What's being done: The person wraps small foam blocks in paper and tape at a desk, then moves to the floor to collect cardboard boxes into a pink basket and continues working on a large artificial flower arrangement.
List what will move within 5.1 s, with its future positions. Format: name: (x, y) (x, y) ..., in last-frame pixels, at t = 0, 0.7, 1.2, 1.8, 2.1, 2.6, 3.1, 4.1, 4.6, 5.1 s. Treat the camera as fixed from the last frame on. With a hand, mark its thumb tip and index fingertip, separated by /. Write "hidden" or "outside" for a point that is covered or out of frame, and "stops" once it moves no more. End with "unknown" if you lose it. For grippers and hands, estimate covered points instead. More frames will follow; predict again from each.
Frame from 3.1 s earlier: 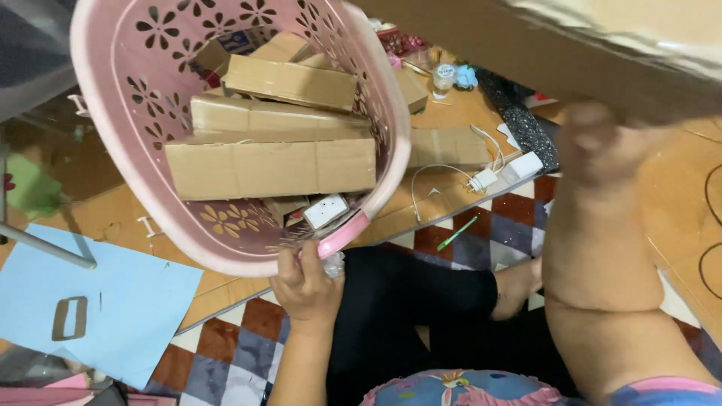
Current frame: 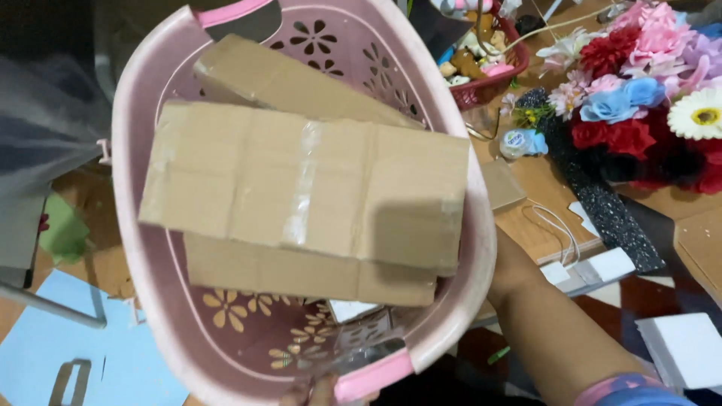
pink laundry basket: hidden (326, 217) (317, 218) (324, 212) (321, 225) (377, 223) (340, 207) (329, 223) (280, 243) (271, 178)
long cardboard box: (500, 189) (664, 178) (422, 192) (350, 251) (270, 253) (154, 256) (342, 202) (262, 189) (223, 175) (223, 175)
crumpled clear plastic wrap: hidden outside outside outside outside outside (345, 380) (315, 401) outside (272, 321)
right hand: (431, 219)/(437, 185) outside unknown

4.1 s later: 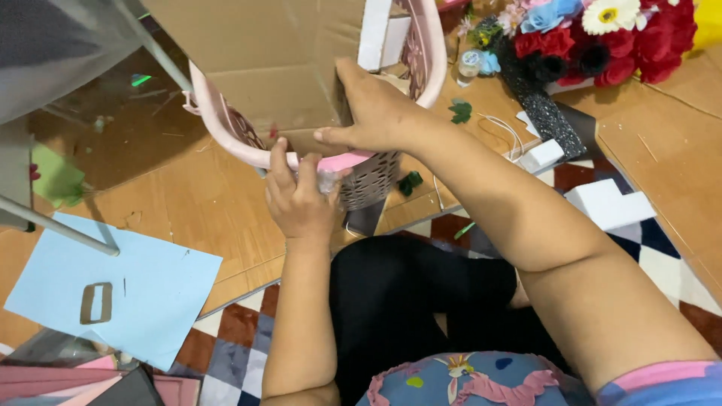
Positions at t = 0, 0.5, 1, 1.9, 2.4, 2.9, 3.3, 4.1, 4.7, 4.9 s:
pink laundry basket: (322, 96) (283, 115) (271, 58) (282, 65) stops
long cardboard box: (265, 62) (235, 52) stops
crumpled clear plastic wrap: (329, 180) (322, 246) (292, 132) (365, 198) (376, 209) (381, 194) (397, 190) (516, 292) (525, 311) (524, 313)
bunch of green leaves with peach rose: hidden hidden (390, 52) (390, 52) (390, 52) (402, 71) (445, 76) (521, 201) (530, 178) (551, 185)
green lobed artificial leaf: (460, 111) (460, 111) (460, 111) (409, 105) (406, 117) (403, 127) (433, 157) stops
left hand: (346, 170)/(315, 157) (326, 208)/(302, 224) (311, 101)/(269, 124) (376, 177)/(360, 156) (386, 195)/(365, 174) (390, 182)/(374, 161) (400, 164)/(389, 149) (516, 243)/(518, 235) (541, 247)/(530, 244) (533, 241)/(535, 253)
right hand: (318, 137)/(342, 96) (445, 132)/(429, 87) (409, 205)/(401, 193) (422, 122)/(416, 120) (388, 99)/(388, 81) (407, 111)/(411, 104) (441, 128)/(452, 118) (527, 260)/(533, 243) (537, 279)/(541, 253) (539, 276)/(541, 256)

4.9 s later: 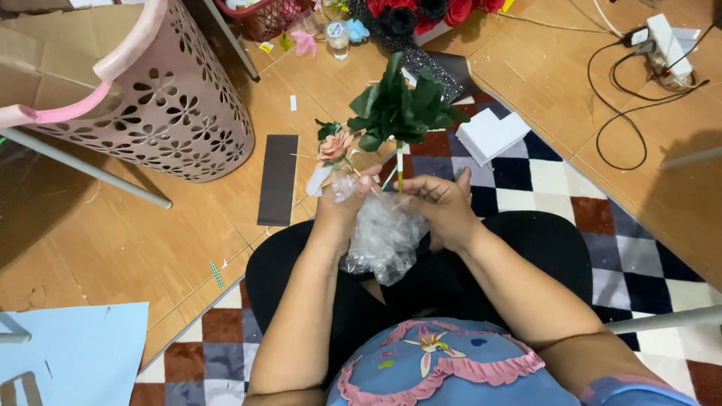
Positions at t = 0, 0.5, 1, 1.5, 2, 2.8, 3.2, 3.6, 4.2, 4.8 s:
crumpled clear plastic wrap: (384, 237) (384, 248) (379, 249) (323, 214) (411, 100) (396, 35) (388, 41) (388, 42) (390, 40) (349, 122)
bunch of green leaves with peach rose: (389, 118) (370, 159) (402, 164) (387, 144) outside outside outside outside outside outside
left hand: (369, 171)/(380, 182) (403, 189)/(382, 169) (387, 200)/(381, 178) (372, 182)/(375, 181) (406, 88)/(402, 74) (439, 23)/outside (430, 28)/outside (432, 29)/outside (434, 25)/(429, 6) (325, 91)/(322, 83)
right hand: (403, 202)/(398, 184) (396, 216)/(384, 202) (405, 217)/(419, 140) (404, 170)/(382, 140) (500, 10)/outside outside outside outside (458, 14)/outside (470, 67)/(489, 38)

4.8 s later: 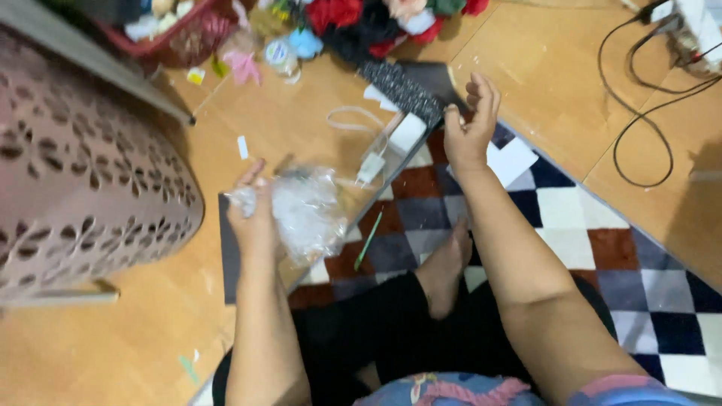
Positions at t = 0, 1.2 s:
crumpled clear plastic wrap: (302, 212) (349, 351)
thin green stem: (368, 239) (331, 253)
left hand: (262, 180)/(257, 166) (334, 296)/(328, 263)
right hand: (454, 108)/(476, 74) (329, 271)/(329, 263)

